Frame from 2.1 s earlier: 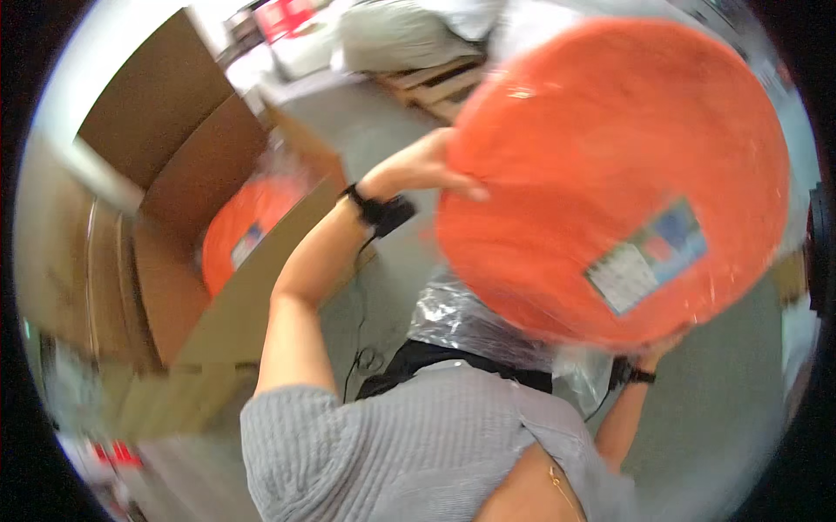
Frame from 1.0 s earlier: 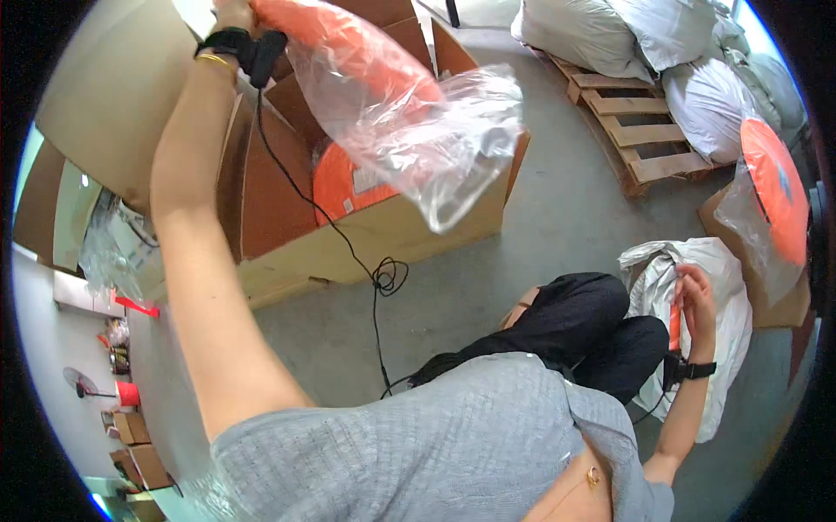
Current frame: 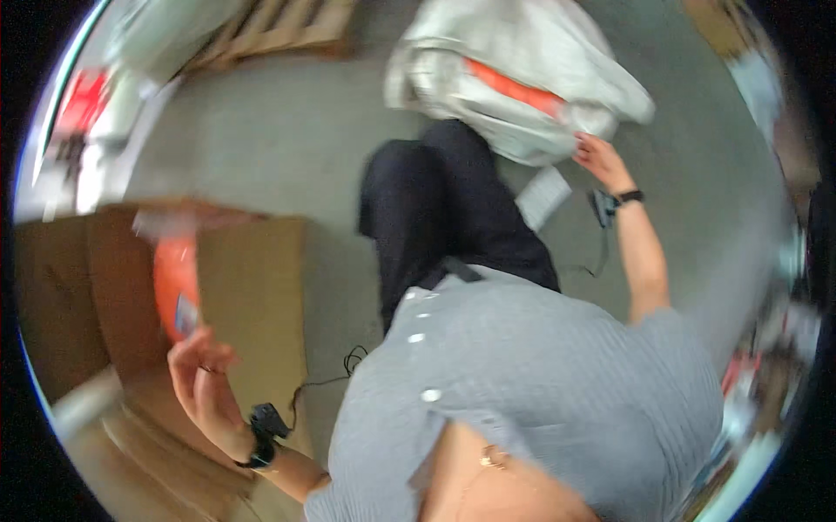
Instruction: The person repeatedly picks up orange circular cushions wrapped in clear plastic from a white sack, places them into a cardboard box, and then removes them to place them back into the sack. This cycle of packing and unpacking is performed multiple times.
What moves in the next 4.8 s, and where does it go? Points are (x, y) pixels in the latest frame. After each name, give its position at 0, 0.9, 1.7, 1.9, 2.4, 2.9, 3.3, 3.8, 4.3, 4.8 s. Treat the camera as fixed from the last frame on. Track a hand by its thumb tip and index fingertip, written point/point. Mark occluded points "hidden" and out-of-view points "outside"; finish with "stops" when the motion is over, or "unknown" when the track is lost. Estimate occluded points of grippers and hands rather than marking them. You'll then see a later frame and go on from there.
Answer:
orange round cushion in clear plastic: (516, 89) (531, 99) (523, 106) (526, 98) (515, 97) (518, 101) (523, 93) (525, 66) (497, 73) (518, 54)
white woven sack: (516, 65) (516, 65) (516, 65) (516, 65) (516, 65) (516, 65) (516, 65) (516, 56) (507, 107) (507, 107)
left hand: (202, 370)/(191, 339) (389, 150)/(390, 147) (380, 156)/(386, 154) (374, 162)/(381, 160) (373, 159)/(381, 158) (378, 160)/(386, 159) (386, 143)/(391, 141) (476, 97)/(488, 90) (438, 99)/(441, 101) (460, 57)/(458, 63)
right hand: (586, 136)/(577, 135) (507, 133)/(508, 134) (530, 138)/(525, 142) (516, 129)/(511, 133) (493, 128)/(486, 133) (516, 127)/(512, 130) (527, 128)/(520, 134) (543, 116)/(539, 125) (530, 116)/(519, 120) (552, 122)/(550, 117)

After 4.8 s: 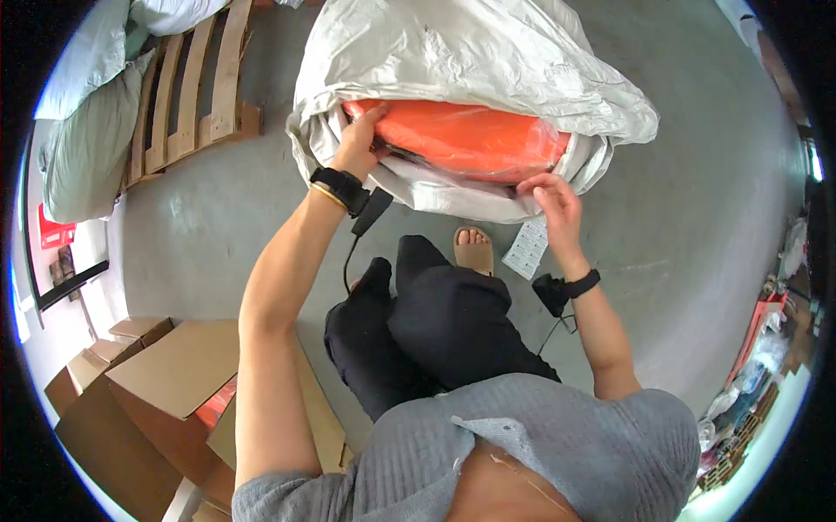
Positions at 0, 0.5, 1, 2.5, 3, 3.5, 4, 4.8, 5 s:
orange round cushion in clear plastic: (457, 134) (447, 124) (493, 186) (630, 80) (462, 1) outside (192, 446) (491, 273) (471, 188)
left hand: (384, 104)/(387, 107) (341, 122)/(353, 132) unknown
right hand: (536, 192)/(532, 181) (564, 217)/(582, 186) (714, 267)/(770, 230) (799, 219)/(797, 211) (591, 79)/(595, 62) (714, 48)/(697, 42) (796, 197)/(768, 116) (745, 277)/(763, 232) (717, 236)/(715, 203)

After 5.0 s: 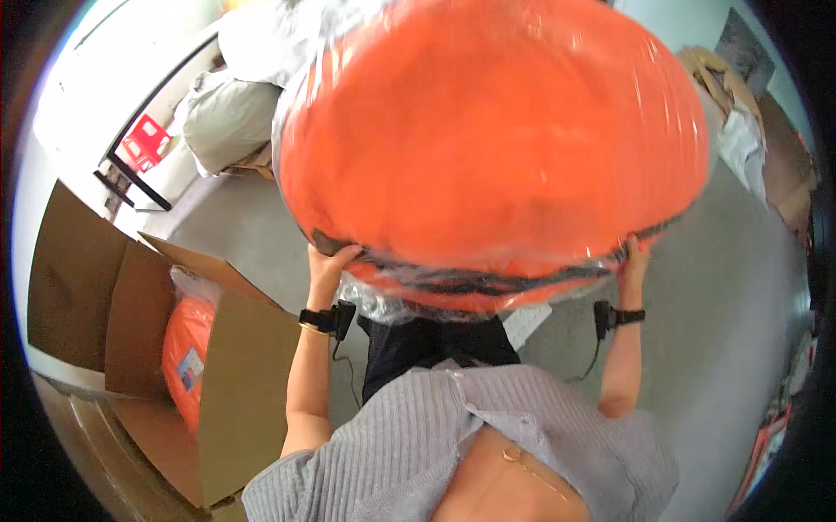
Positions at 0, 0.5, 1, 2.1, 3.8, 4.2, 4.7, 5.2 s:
orange round cushion in clear plastic: (490, 150) (475, 250) (482, 221) (466, 282) (496, 177) (508, 164) (583, 149) (472, 256)
left hand: (360, 248)/(356, 234) (399, 245)/(405, 234) (349, 183)/(365, 170) (392, 233)/(394, 237) (351, 284)/(341, 255) (344, 250)/(335, 228) (446, 213)/(451, 218) (387, 242)/(410, 231)
right hand: (630, 238)/(631, 230) (592, 283)/(583, 277) (632, 241)/(612, 237) (564, 292)/(558, 297) (630, 256)/(628, 236) (585, 268)/(570, 258) (710, 215)/(703, 196) (459, 307)/(456, 256)

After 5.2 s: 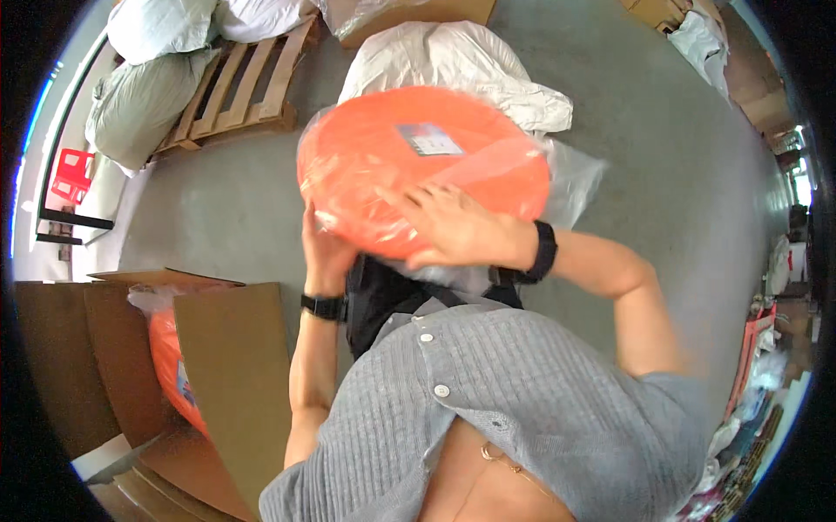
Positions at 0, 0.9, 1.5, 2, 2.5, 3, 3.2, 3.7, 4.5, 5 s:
orange round cushion in clear plastic: (422, 170) (385, 198) (371, 199) (407, 177) (398, 170) (398, 170) (398, 170) (391, 172) (395, 164) (414, 169)
white sheet of warning labels: hidden (515, 218) (498, 224) (565, 153) (488, 154) (436, 200) (416, 215) (417, 238) (410, 199) (503, 222)
small white warning sticker: hidden hidden hidden hidden hidden (451, 174) (427, 100) (376, 108) stops
left hand: (318, 190)/(343, 167) (297, 289)/(300, 284) (284, 291)/(292, 283) (387, 181)/(395, 134) (434, 161)/(447, 138) (402, 213)/(406, 200) (393, 222)/(396, 210) (395, 250)/(403, 234) (384, 213)/(385, 197) (465, 207)/(479, 190)
right hand: (421, 243)/(404, 186) (499, 258)/(490, 261) (487, 247)/(488, 256) (576, 168)/(591, 142) (518, 156)/(499, 116) (469, 159)/(462, 149) (434, 91)/(432, 93) (379, 105)/(382, 107) (420, 141)/(442, 185) (528, 188)/(486, 185)

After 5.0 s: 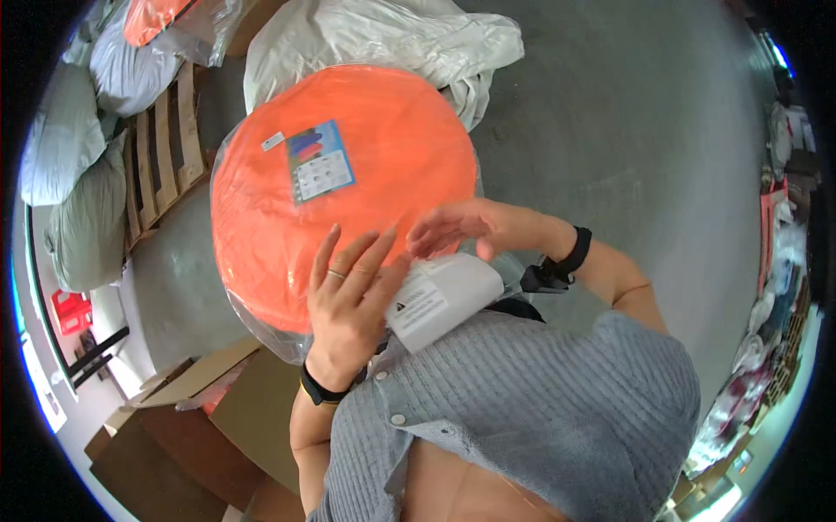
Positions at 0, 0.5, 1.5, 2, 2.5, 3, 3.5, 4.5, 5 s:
orange round cushion in clear plastic: (342, 196) (342, 196) (342, 196) (337, 195) (184, 118) (210, 150) (184, 138) (271, 140) (329, 115)
white sheet of warning labels: (441, 300) (426, 224) (486, 158) (482, 164) (478, 171) stops
small white warning sticker: (273, 141) (273, 141) (273, 141) (264, 149) (127, 174) (175, 193) (230, 47) (104, 75) hidden
left hand: (395, 287)/(404, 260) (428, 273)/(447, 250) (186, 276)/(181, 262) (240, 266)/(244, 258) (196, 330)/(173, 316) (219, 353)/(191, 346) (178, 418)/(138, 400) (140, 326)/(130, 304) (261, 301)/(276, 285)
right hand: (462, 245)/(414, 237) (468, 194)/(447, 178) (491, 157)/(482, 162) (444, 112)/(449, 109) (487, 7)/outside (514, 28)/(484, 11) (511, 21)/outside (525, 79)/(494, 60) outside

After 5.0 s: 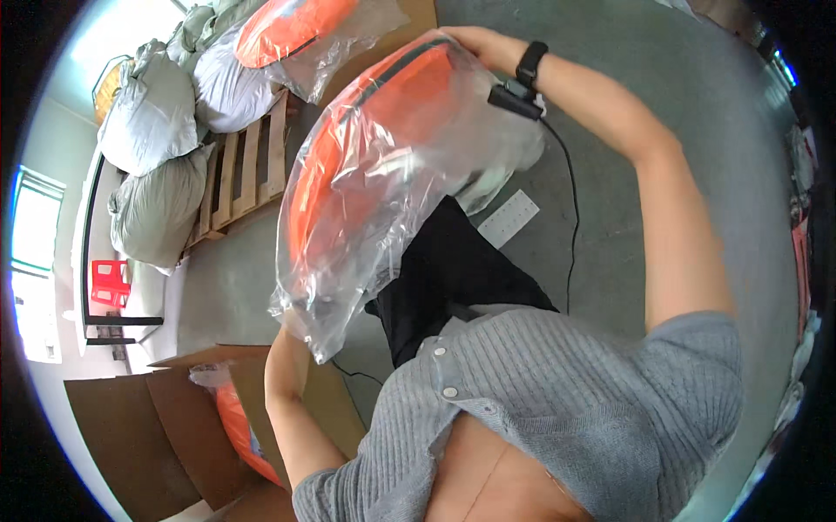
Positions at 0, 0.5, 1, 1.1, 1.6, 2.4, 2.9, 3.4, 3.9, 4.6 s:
orange round cushion in clear plastic: (370, 157) (429, 196) (376, 182) (323, 193) (145, 351) (242, 438) stops
orange round cushion in clear plastic: hidden hidden hidden hidden (437, 160) (437, 160) (437, 160) (438, 159) (428, 153) (371, 114)
left hand: (298, 301)/(314, 296) (317, 262)/(330, 259) (250, 269)/(254, 253) (208, 310)/(202, 296) unknown
right hand: (409, 37)/(394, 44) (495, 73)/(479, 80) (473, 83)/(453, 84) (425, 78)/(405, 83) (265, 152)/(254, 175) (369, 162)/(371, 172) (448, 150)/(449, 152) (456, 153)/(456, 157) (455, 143)/(449, 145) (441, 83)/(438, 84)

